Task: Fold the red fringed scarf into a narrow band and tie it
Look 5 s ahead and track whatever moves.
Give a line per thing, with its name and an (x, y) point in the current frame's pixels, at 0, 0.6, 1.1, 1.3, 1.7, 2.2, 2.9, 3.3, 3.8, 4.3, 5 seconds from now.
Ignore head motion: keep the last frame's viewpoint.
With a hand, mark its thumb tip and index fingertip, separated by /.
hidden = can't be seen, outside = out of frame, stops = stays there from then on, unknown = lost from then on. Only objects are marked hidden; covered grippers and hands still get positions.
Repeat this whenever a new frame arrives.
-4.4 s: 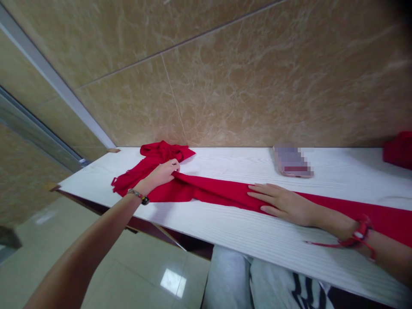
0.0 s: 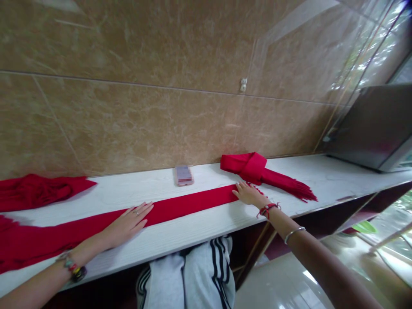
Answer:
long red fringed scarf: (109, 222) (155, 214) (133, 216) (130, 219) (132, 221) (143, 220) (122, 226) (138, 217) (147, 216) (127, 222) (123, 225)
left hand: (147, 221)/(155, 208) (146, 224)/(153, 210) (164, 214)/(167, 201) (165, 215)/(168, 202) (166, 214)/(168, 201) (129, 225)/(131, 209) (33, 260)/(59, 242) (12, 266)/(41, 247) (0, 276)/(35, 254) outside/(24, 261) (58, 247)/(79, 231)
right hand: (233, 191)/(231, 186) (230, 195)/(226, 189) (181, 207)/(178, 196) (194, 204)/(190, 194) (232, 191)/(227, 185) (162, 217)/(156, 208) (134, 229)/(127, 222) (101, 245)/(101, 246) (113, 237)/(101, 241) (128, 237)/(108, 245) (145, 234)/(129, 227)

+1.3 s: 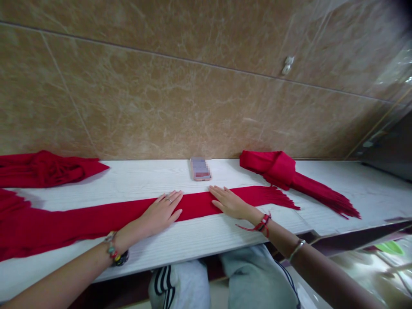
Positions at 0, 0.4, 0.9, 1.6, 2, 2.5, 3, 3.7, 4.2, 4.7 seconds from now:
long red fringed scarf: (143, 210) (144, 211) (156, 214) (134, 219) (151, 209) (161, 210) (139, 214) (136, 218) (149, 215) (150, 211)
left hand: (181, 211)/(183, 196) (181, 210)/(183, 196) (142, 218)/(144, 199) (41, 245)/(68, 228) (20, 249)/(50, 229) (7, 259)/(44, 237) outside/(33, 243) (66, 236)/(90, 219) (139, 220)/(144, 202) (136, 223)/(139, 199)
right hand: (213, 203)/(208, 191) (253, 191)/(246, 185) (178, 214)/(170, 202) (148, 225)/(140, 215) (112, 238)/(112, 238) (125, 231)/(112, 233) (142, 233)/(120, 239) (160, 233)/(143, 222) (162, 220)/(154, 203) (216, 201)/(211, 190)

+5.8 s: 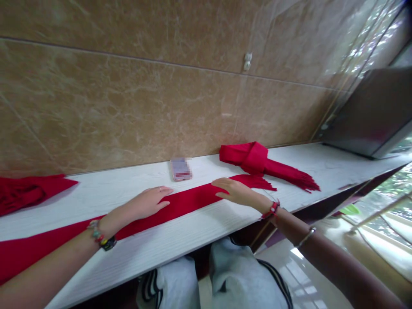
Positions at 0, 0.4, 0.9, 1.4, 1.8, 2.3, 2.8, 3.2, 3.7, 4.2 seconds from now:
long red fringed scarf: (151, 220) (156, 216) (162, 212) (166, 211) (167, 208) (163, 206) (183, 196) (206, 199) (196, 204) (194, 204)
left hand: (170, 202)/(173, 192) (197, 191)/(196, 190) (203, 186)/(204, 187) (203, 186)/(204, 187) (202, 185)/(203, 186) (197, 182)/(198, 180) (226, 158)/(231, 154) (241, 170)/(245, 168) (235, 179)/(234, 172) (229, 178)/(229, 172)
right hand: (215, 195)/(210, 187) (211, 202)/(208, 203) (209, 203)/(202, 207) (207, 204)/(201, 208) (206, 199)/(207, 202) (206, 197)/(201, 194) (242, 174)/(229, 168) (256, 182)/(245, 178) (252, 184)/(246, 183) (251, 185)/(241, 183)

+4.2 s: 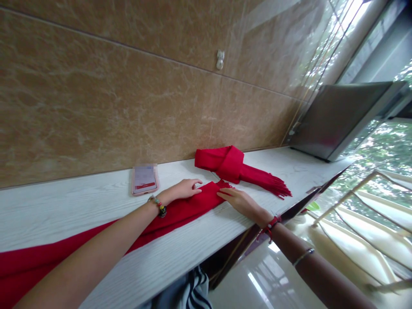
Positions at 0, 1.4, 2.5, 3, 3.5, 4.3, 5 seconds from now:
long red fringed scarf: (158, 227) (118, 241) (79, 263) (64, 274) (32, 297) (20, 303) (13, 306)
left hand: (201, 190)/(203, 182) (95, 269)/(114, 245) outside unknown
right hand: (226, 196)/(216, 194) (139, 243)/(129, 230) (149, 241)/(133, 249) (99, 272)/(78, 262) outside/(0, 303) outside/(13, 303) outside/(6, 302)

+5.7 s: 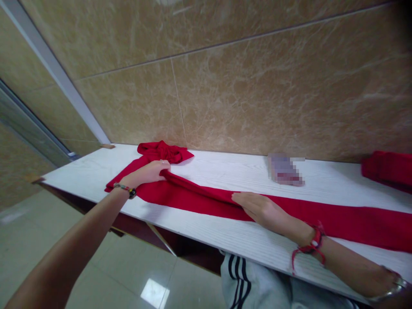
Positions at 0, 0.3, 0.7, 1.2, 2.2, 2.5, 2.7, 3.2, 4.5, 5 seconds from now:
long red fringed scarf: (229, 203) (224, 203) (226, 202) (231, 202) (253, 201) (253, 201) (257, 202) (246, 203) (326, 211) (300, 200)
left hand: (166, 176)/(169, 175) (156, 188)/(163, 186) (144, 184)/(155, 180) (181, 193)/(194, 184) (246, 211)/(246, 193) (246, 207)/(247, 193) (252, 196)/(257, 189) (258, 195)/(254, 195) outside (402, 236)/(403, 223)
right hand: (244, 207)/(229, 203) (245, 218)/(229, 213) (252, 214)/(233, 211) (251, 212)/(237, 195) (336, 217)/(322, 203) (405, 225)/(382, 212) (320, 225)/(310, 209) (282, 225)/(270, 223) outside outside

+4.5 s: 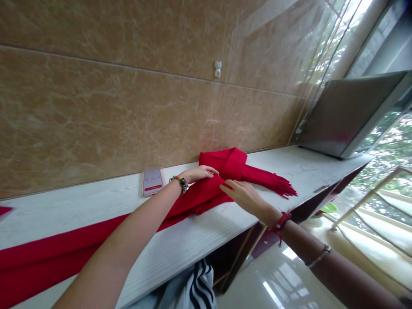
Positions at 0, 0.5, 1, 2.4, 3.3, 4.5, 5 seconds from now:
long red fringed scarf: (174, 213) (154, 215) (152, 218) (115, 240) (79, 256) (89, 254) (106, 248)
left hand: (213, 177)/(220, 175) (202, 209)/(204, 200) (196, 212)/(203, 207) (184, 233)/(181, 211) (49, 261)/(72, 248) (70, 260)/(83, 258) (85, 273)/(106, 240)
right hand: (228, 190)/(221, 189) (231, 192)/(223, 191) (231, 196)/(225, 197) (195, 201)/(192, 191) (106, 250)/(108, 239) (108, 245)/(103, 230) (118, 250)/(120, 223)

